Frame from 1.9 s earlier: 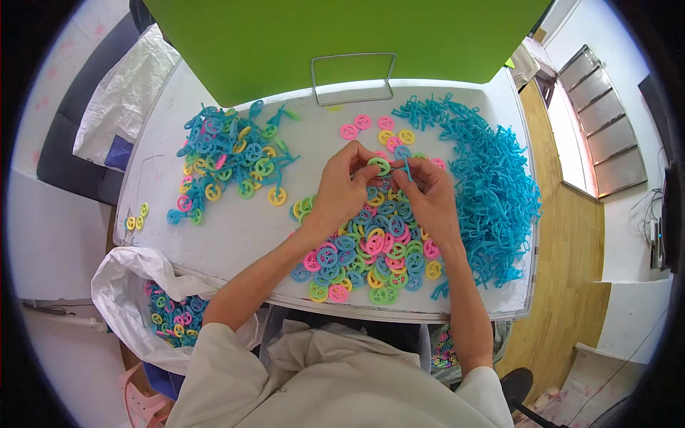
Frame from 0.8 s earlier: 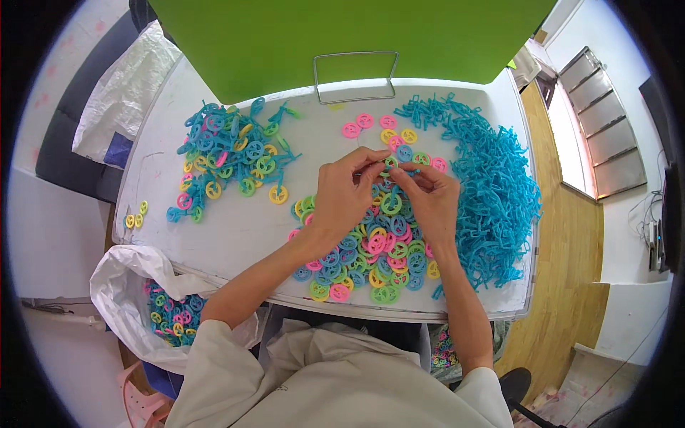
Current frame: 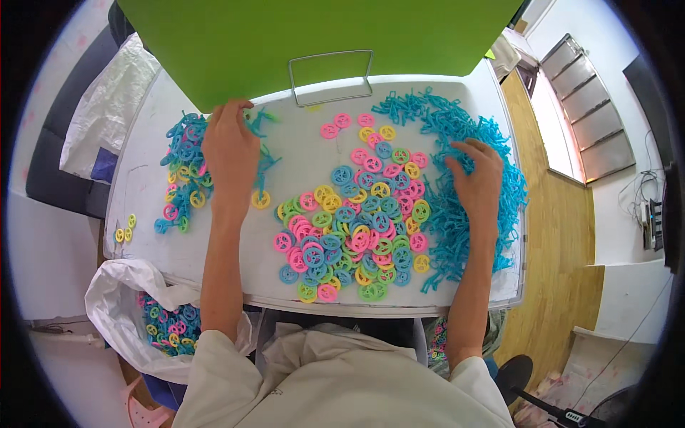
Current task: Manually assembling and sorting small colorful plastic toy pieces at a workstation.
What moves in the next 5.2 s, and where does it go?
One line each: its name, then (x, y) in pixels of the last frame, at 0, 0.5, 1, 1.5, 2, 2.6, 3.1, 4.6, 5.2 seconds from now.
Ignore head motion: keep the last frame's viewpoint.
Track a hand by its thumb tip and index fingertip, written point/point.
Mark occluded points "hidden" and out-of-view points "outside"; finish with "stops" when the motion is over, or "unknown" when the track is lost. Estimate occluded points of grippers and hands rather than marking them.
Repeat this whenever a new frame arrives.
blue plastic wheel: (342, 175) (342, 175) (364, 160) (362, 164) (355, 171) (351, 172) (349, 166) (363, 164) (369, 162)
teal plastic toy bike frame: hidden (484, 130) (404, 153) (387, 163) (381, 173) (380, 174) (376, 171) (381, 169) (388, 164)
left hand: (242, 114)/(247, 105) (324, 156)/(324, 143) (361, 157)/(360, 155) (361, 157)/(362, 161) (350, 172)/(353, 166) (347, 176)/(351, 166) (346, 164)/(350, 162) (360, 162)/(368, 153) (363, 162)/(367, 153)
right hand: (457, 155)/(462, 140) (473, 141)/(476, 135) (403, 154)/(400, 146) (379, 168)/(381, 156) (371, 179)/(373, 167) (366, 180)/(367, 173) (369, 177)/(374, 168) (374, 178)/(377, 155) (382, 165)/(379, 161)

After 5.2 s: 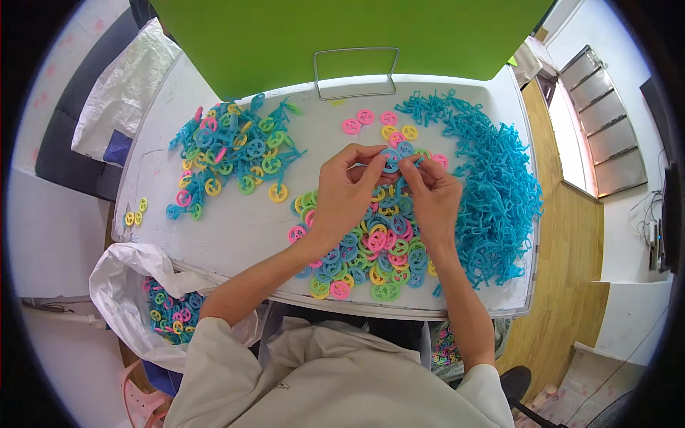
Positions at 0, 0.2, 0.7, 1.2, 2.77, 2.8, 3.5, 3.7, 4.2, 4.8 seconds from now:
blue plastic wheel: (390, 160) (388, 161) (391, 157) (405, 153) hidden hidden hidden hidden hidden hidden
teal plastic toy bike frame: (409, 164) (409, 163) (390, 176) (416, 160) (407, 166) (407, 166) (407, 168) (407, 174) (324, 113) hidden
blue plastic wheel: hidden hidden hidden hidden (385, 158) (386, 158) (391, 158) (386, 163) (303, 111) hidden
left hand: (384, 160)/(388, 151) (382, 161)/(382, 154) (376, 151)/(384, 146) (373, 189)/(375, 169) (378, 153)/(383, 143) (379, 154)/(384, 144) (374, 160)/(381, 150) (373, 160)/(383, 148) (306, 112)/(315, 94) (327, 136)/(333, 121)
right hand: (402, 164)/(399, 160) (399, 166)/(398, 161) (396, 177)/(394, 155) (413, 160)/(411, 152) (401, 166)/(407, 149) (401, 169)/(407, 151) (396, 175)/(403, 160) (395, 177)/(403, 163) (462, 161)/(463, 144) (462, 182)/(462, 161)

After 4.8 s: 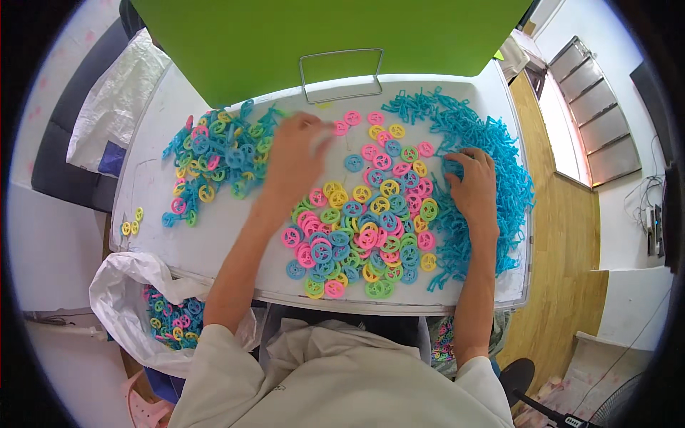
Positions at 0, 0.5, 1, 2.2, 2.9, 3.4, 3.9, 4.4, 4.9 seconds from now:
blue plastic wheel: (354, 163) (346, 139) (347, 134) (371, 160) (375, 165) (376, 162) stops
teal plastic toy bike frame: hidden hidden (460, 146) (396, 168) (400, 173) (399, 168) (402, 166) (400, 167) (384, 178)
left hand: (318, 138)/(324, 124) (347, 144)/(341, 136) (344, 134)/(345, 128) (368, 158)/(370, 163) (367, 165)/(368, 165) (372, 163)/(370, 162) (375, 161)/(381, 151) (374, 165)/(378, 157) (370, 156)/(378, 151)
right hand: (454, 178)/(453, 157) (452, 179)/(453, 164) (454, 153)/(459, 141) (385, 174)/(385, 163) (388, 176)/(387, 166) (390, 172)/(391, 153) (393, 166)/(390, 164) (392, 170)/(397, 161) (397, 182)/(392, 159)

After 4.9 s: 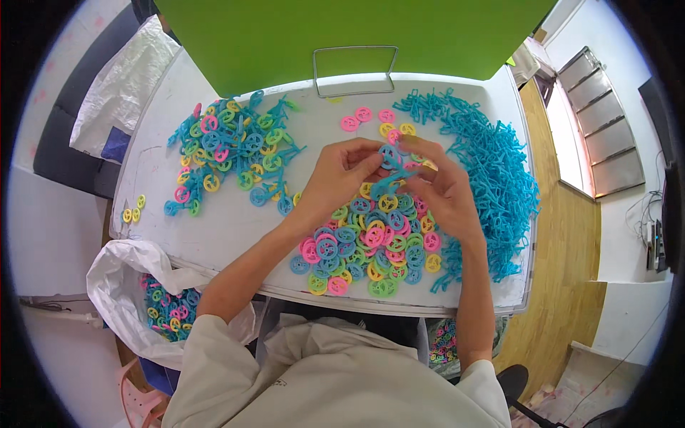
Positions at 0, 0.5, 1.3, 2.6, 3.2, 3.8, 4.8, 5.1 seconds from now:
blue plastic wheel: (389, 156) (406, 144) hidden hidden hidden hidden hidden hidden
teal plastic toy bike frame: (393, 177) (399, 168) (404, 168) (405, 165) (401, 169) hidden hidden hidden
left hand: (379, 153)/(387, 149) (378, 172)/(373, 165) (374, 155)/(378, 156) (377, 157)/(388, 148) (376, 149)/(385, 143) (274, 175)/(282, 166) (271, 174)/(289, 153) (358, 122)/(355, 112)
right hand: (406, 181)/(401, 157) (418, 160)/(412, 147) (399, 176)/(403, 161) (393, 173)/(397, 157) (395, 172)/(402, 145) (308, 249)/(308, 221) (433, 128)/(433, 116) (412, 101)/(425, 95)

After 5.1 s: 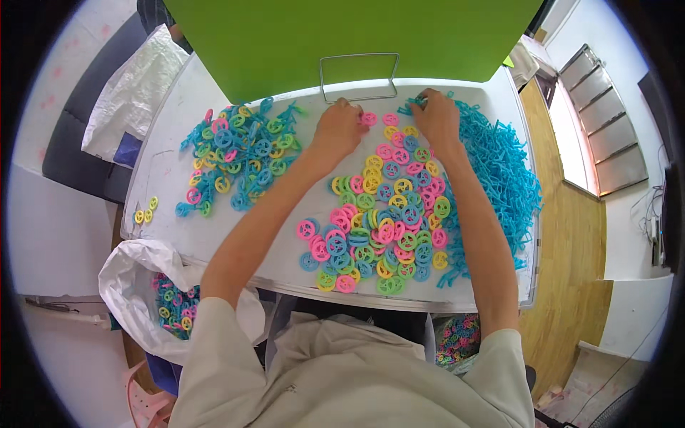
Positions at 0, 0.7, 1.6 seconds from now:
pink plastic wheel: (363, 134) (388, 155) (378, 153)
teal plastic toy bike frame: (415, 105) (411, 151) (400, 157)
left hand: (360, 126)/(357, 117) (387, 145)/(385, 154) (382, 150)/(375, 149)
right hand: (411, 104)/(423, 97) (417, 147)/(413, 140) (393, 163)/(394, 155)

